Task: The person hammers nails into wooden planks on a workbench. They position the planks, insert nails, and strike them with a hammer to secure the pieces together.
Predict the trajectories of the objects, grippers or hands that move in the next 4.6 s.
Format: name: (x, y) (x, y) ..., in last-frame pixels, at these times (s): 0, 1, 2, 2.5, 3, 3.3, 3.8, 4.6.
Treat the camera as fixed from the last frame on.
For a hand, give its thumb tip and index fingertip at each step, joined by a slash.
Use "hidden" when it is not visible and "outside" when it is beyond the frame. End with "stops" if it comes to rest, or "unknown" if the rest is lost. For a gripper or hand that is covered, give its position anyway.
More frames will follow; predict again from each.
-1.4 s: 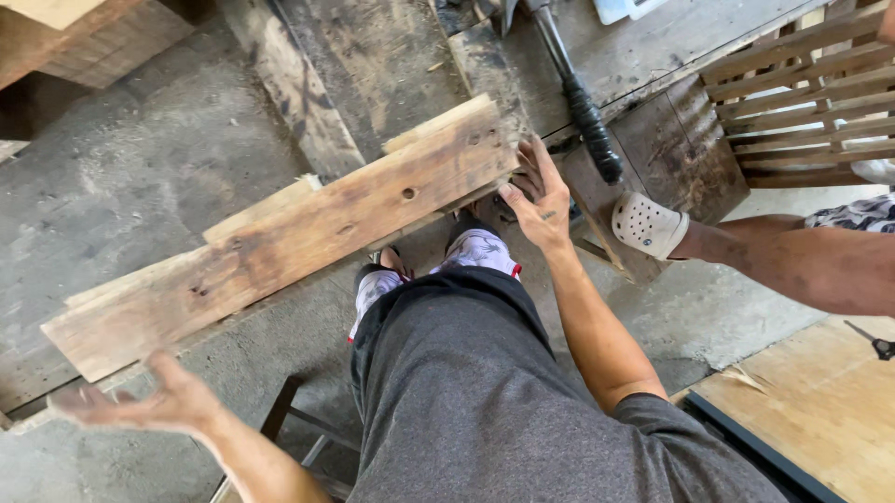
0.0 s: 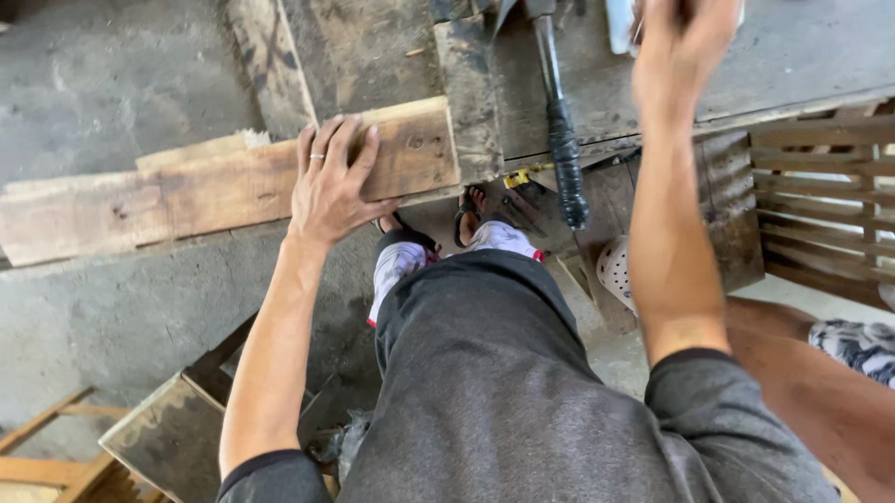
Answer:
steel nail: hidden (486, 156) (476, 174) (483, 172) (500, 168) (502, 171) (504, 181) (423, 170)
left hand: (393, 209)/(375, 130) (370, 215)/(339, 119) (346, 228)/(328, 143) (350, 234)/(332, 143) (372, 224)/(351, 134) (375, 228)/(353, 135) (379, 227)/(362, 143) (435, 167)/(432, 140)
right hand: (643, 17)/(638, 15) (472, 181)/(472, 160) (456, 199)/(467, 171) (466, 195)/(469, 178) (478, 180)/(483, 169) (484, 177)/(488, 176) (490, 177)/(494, 184) (492, 176)/(492, 166)

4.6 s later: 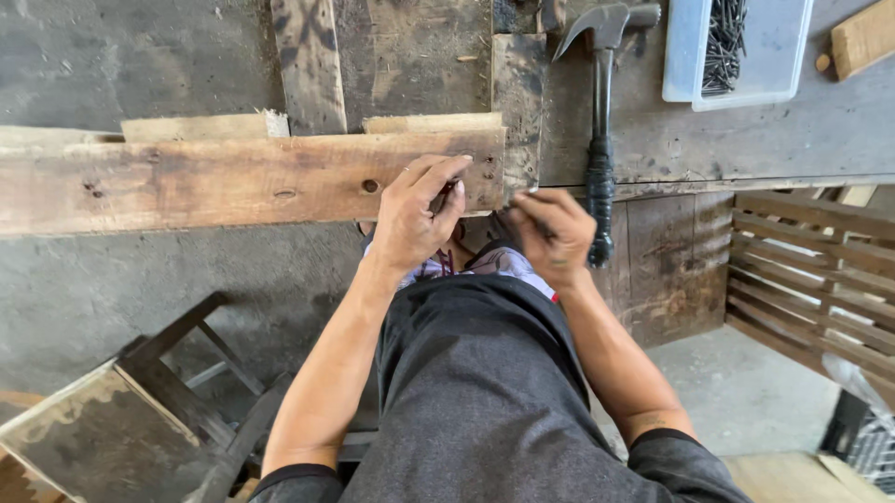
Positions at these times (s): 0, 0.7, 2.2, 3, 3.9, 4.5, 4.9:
long reddish wooden plank: (224, 182) (224, 182) (224, 182) (232, 174) (220, 182) (234, 173) (246, 173)
black-handled claw hammer: (600, 137) (600, 137) (590, 249) (620, 262) (553, 287) (612, 291) (817, 464)
steel nail: (450, 186) (429, 160) (488, 176) hidden hidden hidden hidden
left hand: (462, 184)/(466, 157) (443, 171)/(444, 157) (485, 182)/(495, 171) (452, 218)/(432, 99) (411, 235)/(386, 124) (442, 225)/(411, 110) (458, 212)/(430, 104)
right hand: (516, 201)/(519, 191) (488, 155)/(510, 94) (594, 276)/(598, 233) (612, 278)/(614, 238) (562, 273)/(540, 259) (591, 309)/(603, 271) (711, 433)/(709, 371)

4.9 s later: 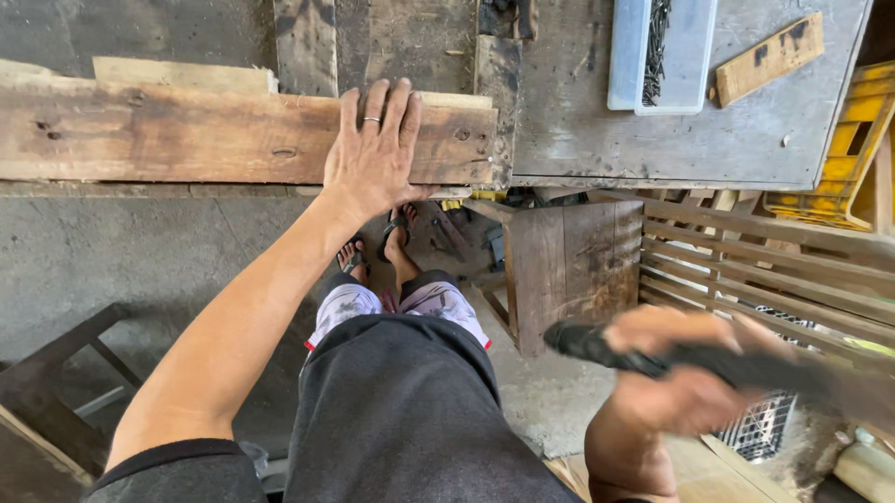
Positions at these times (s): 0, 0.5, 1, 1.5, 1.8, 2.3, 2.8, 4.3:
black-handled claw hammer: (748, 370) (778, 415) (779, 422) (803, 405) (620, 236) (630, 239) (554, 221) (741, 278)
left hand: (428, 198)/(410, 93) (429, 199)/(412, 94) (437, 192)/(415, 90) (438, 187)/(417, 87) (438, 190)/(416, 85) (437, 191)/(416, 88) (432, 187)/(409, 84) (421, 183)/(394, 77)
right hand: (672, 359)/(666, 311) (764, 388)/(738, 334) (803, 412)/(816, 378) (761, 364)/(742, 308) (615, 265)/(617, 254) (632, 270)/(628, 257) (541, 221)/(544, 228) (662, 265)/(635, 234)

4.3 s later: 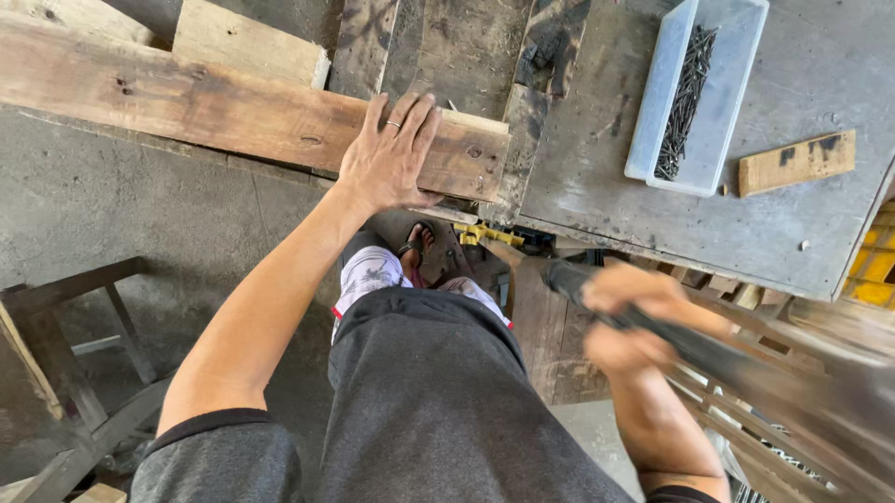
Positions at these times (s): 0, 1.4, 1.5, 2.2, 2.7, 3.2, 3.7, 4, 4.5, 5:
long reddish wooden plank: (252, 115) (243, 114) (243, 114) (243, 114) (243, 114) (226, 107) (227, 83) (216, 87) (237, 95) (237, 105)
black-handled claw hammer: (720, 363) (555, 174) (555, 174) (557, 151) (584, 142) (497, 141) (498, 145) (497, 148) (494, 138) (492, 148)
pale wooden block: (91, 20) (91, 20) (91, 20) (91, 20) (91, 20) (91, 20) (90, 39) (95, 44) (131, 62) (141, 112)
steel nail: hidden (680, 123) (722, 127) (388, 245) (175, 214) hidden hidden hidden hidden hidden
left hand: (436, 206)/(432, 107) (397, 226)/(365, 177) (399, 255)/(376, 220) (380, 257)/(381, 235) (144, 201)/(144, 203) (43, 88)/(53, 83) outside outside outside/(86, 1) outside
right hand: (635, 326)/(616, 291) (668, 114)/(677, 109) (701, 106)/(713, 108) (544, 176)/(569, 144) (562, 146)/(576, 133) (464, 156)/(480, 112) (460, 154)/(483, 120) (459, 158)/(483, 121) (444, 166)/(479, 111) (449, 177)/(484, 128)

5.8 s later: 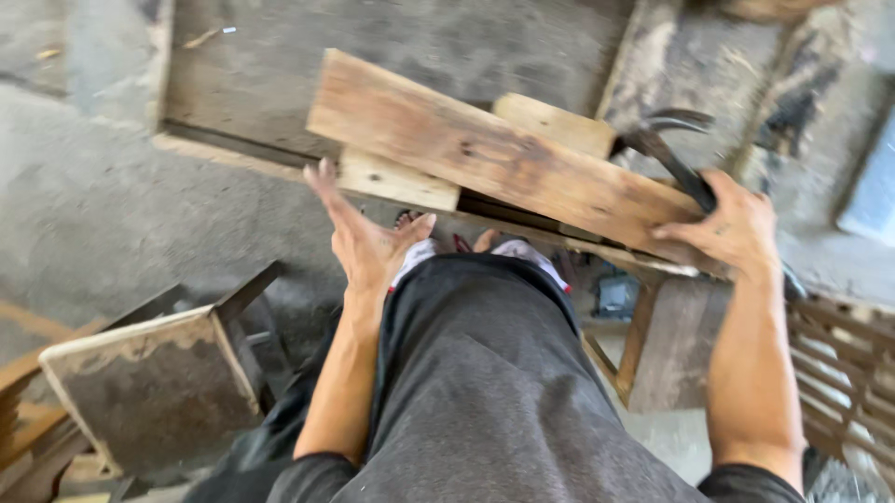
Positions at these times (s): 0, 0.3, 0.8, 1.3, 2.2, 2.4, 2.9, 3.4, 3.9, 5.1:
long reddish wooden plank: (524, 168) (508, 167) (515, 163) (515, 163) (469, 119) (458, 195) (458, 195) (458, 195) (458, 195) (543, 202)
black-handled claw hammer: (706, 198) (704, 200) (712, 190) (638, 96) (611, 118) stops
pale wooden block: (399, 179) (388, 180) (394, 169) (415, 155) (446, 83) (457, 93) (453, 109) (451, 124) (449, 136) (413, 123)
steel nail: hidden hidden hidden hidden hidden hidden (422, 221) (427, 237) (420, 290) hidden
left hand: (429, 216)/(308, 172) (449, 218)/(336, 187) (447, 208)/(347, 152) (354, 229)/(311, 215) (485, 130)/(370, 93) (502, 143)/(371, 109) (453, 289)/(447, 292) (448, 287)/(447, 285) (407, 287)/(408, 270) (349, 184)/(366, 93)
right hand: (656, 236)/(699, 179) (637, 254)/(696, 178) (684, 177)/(703, 161) (650, 90)/(658, 65) (494, 115)/(483, 18) (484, 158)/(480, 67) (427, 221)/(428, 216) (415, 239)/(418, 235) (422, 305)/(416, 292) (404, 220)/(415, 145)

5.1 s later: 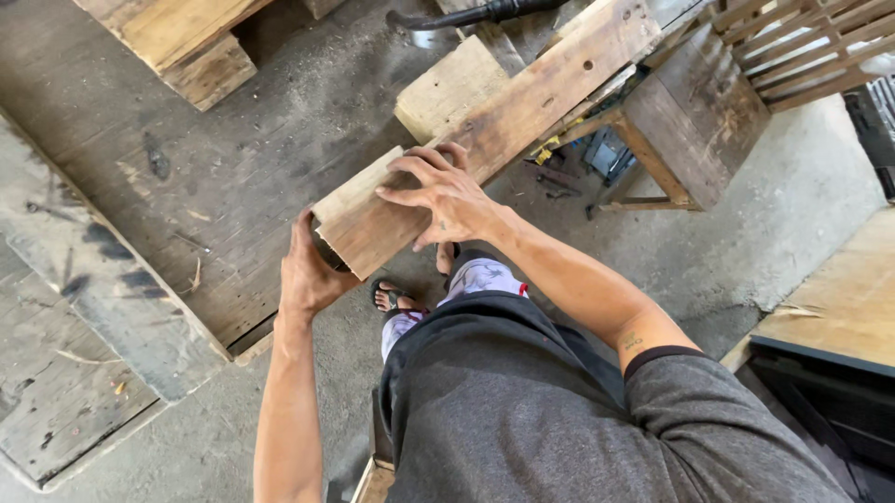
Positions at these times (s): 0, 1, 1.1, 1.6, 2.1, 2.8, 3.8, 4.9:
pale wooden block: (357, 196) (374, 189) (374, 189) (356, 197) (365, 195) (374, 193) stops
right hand: (424, 251)/(378, 196) (431, 234)/(391, 179) (431, 233)/(391, 181) (424, 238)/(387, 190) (426, 236)/(387, 191) (430, 235)/(397, 190) stops

